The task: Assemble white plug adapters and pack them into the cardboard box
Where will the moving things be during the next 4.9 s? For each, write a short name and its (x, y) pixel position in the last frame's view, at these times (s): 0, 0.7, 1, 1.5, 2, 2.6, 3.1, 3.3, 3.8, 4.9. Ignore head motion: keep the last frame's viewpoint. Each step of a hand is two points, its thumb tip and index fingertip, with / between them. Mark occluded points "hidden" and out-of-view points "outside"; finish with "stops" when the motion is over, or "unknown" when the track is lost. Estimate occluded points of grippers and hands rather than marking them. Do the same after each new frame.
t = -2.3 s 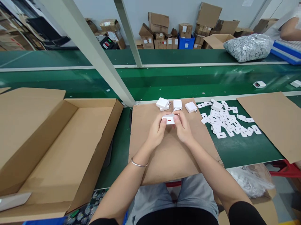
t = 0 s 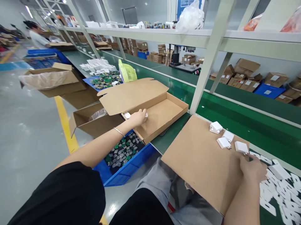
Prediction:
white plug adapter: (145, 115) (137, 118) (137, 120) (135, 118) stops
white plug adapter: (216, 126) (216, 126) (216, 126) (216, 126) (213, 134) (199, 126) (200, 129) (202, 131) (206, 138) (208, 139)
white slotted adapter cover: hidden hidden hidden hidden hidden hidden (256, 163) (260, 160) (228, 143) (206, 141)
left hand: (147, 117)/(145, 113) (141, 119)/(138, 115) (145, 116)/(137, 116) (206, 134)/(212, 122) (215, 140)/(217, 137) (202, 129)/(200, 120) (203, 130)/(203, 125) (208, 136)/(206, 128) (209, 141)/(210, 139) (207, 140)/(211, 136)
right hand: (244, 155)/(248, 153) (239, 164)/(246, 156) (247, 164)/(249, 158) (251, 164)/(262, 163) (254, 165)/(257, 160) (248, 161)/(251, 160) (260, 167)/(261, 163) (263, 164)/(263, 158) (225, 143)/(226, 139) (213, 139)/(208, 140)

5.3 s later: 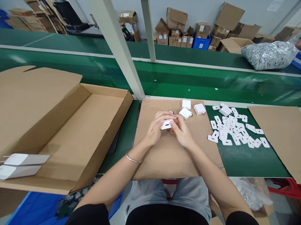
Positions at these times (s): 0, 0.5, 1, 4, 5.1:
white plug adapter: (166, 124) (171, 120) (170, 122) (49, 153) (49, 153)
white slotted adapter cover: (166, 125) (172, 122) (170, 123) hidden hidden
left hand: (163, 118)/(175, 120) (167, 120)/(171, 114) (168, 120)/(176, 118) unknown
right hand: (171, 120)/(170, 120) (177, 116)/(175, 119) (175, 118)/(177, 121) (213, 128)/(222, 119) (201, 123)/(201, 119)

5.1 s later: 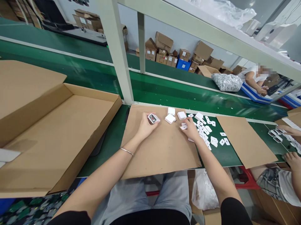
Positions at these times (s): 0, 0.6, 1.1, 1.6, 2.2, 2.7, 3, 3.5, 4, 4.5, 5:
white plug adapter: (152, 119) (155, 119) (154, 119) (154, 121) (161, 125) (159, 125) (162, 125) (164, 124) (165, 124) (165, 125) (166, 126)
white slotted adapter cover: (183, 127) (168, 127) (168, 129) (167, 125) (163, 125) (158, 125) (161, 126) (163, 125) (163, 125) (164, 126) (164, 128)
left hand: (159, 122)/(152, 116) (160, 122)/(154, 116) (159, 123)/(152, 116) (160, 126)/(155, 120) (160, 124)/(160, 123) (153, 116)/(160, 123) (157, 118)/(163, 124) (160, 120)/(165, 121) (162, 122)/(164, 122) (164, 125)/(165, 124) (164, 124)/(163, 126)
right hand: (182, 127)/(183, 123) (173, 127)/(169, 125) (168, 131)/(168, 129) (165, 128)/(167, 126) (162, 127)/(162, 122) (162, 123)/(161, 126) (164, 123)/(164, 125) (167, 122)/(166, 125) (168, 121)/(166, 125) (166, 122)/(168, 128) (165, 122)/(172, 130)

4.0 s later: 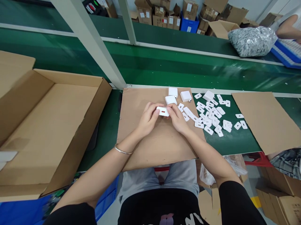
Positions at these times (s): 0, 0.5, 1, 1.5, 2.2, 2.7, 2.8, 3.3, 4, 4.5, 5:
white plug adapter: (163, 111) (164, 113) (163, 115) (164, 114) (158, 116) (39, 120) outside outside outside outside outside
white slotted adapter cover: hidden hidden hidden hidden (181, 106) (181, 106) (175, 109) (168, 115) (170, 118) (183, 110) (180, 112)
left hand: (160, 109)/(164, 107) (163, 112)/(165, 109) (162, 111)/(163, 113) (161, 110)/(159, 113) (160, 113)/(160, 105) (64, 122)/(35, 114) (11, 123)/outside (8, 140)/(10, 134) (12, 144)/(7, 136) (123, 106)/(125, 103) (175, 103)/(168, 97)
right hand: (168, 106)/(167, 111) (165, 108)/(169, 115) (164, 108)/(174, 117) (162, 111)/(169, 118) (177, 107)/(177, 105) (178, 108)/(182, 102) (174, 111)/(176, 104) (170, 119)/(164, 114) (168, 121)/(166, 117) (183, 110)/(181, 109) (177, 113)/(179, 109)

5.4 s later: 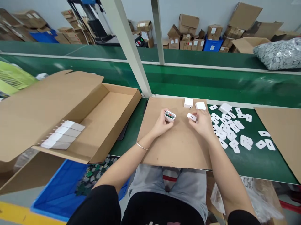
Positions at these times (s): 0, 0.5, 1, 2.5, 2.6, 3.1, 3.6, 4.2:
white plug adapter: (170, 116) (169, 115) (171, 118) (175, 118) (174, 118) (175, 118) stops
white slotted adapter cover: (191, 117) (183, 116) (181, 119) (176, 120) stops
left hand: (174, 120)/(170, 112) (177, 122)/(171, 114) (177, 125)/(173, 116) (171, 116)/(180, 116) (168, 114)/(180, 116) (173, 117)/(179, 114) (174, 118)/(179, 117) (175, 116)/(181, 117)
right hand: (191, 118)/(192, 117) (182, 118)/(182, 115) (178, 121)/(179, 116) (178, 116)/(178, 122) (178, 116)/(178, 121) (177, 117)/(180, 121) (176, 119)/(181, 123) (176, 117)/(182, 123)

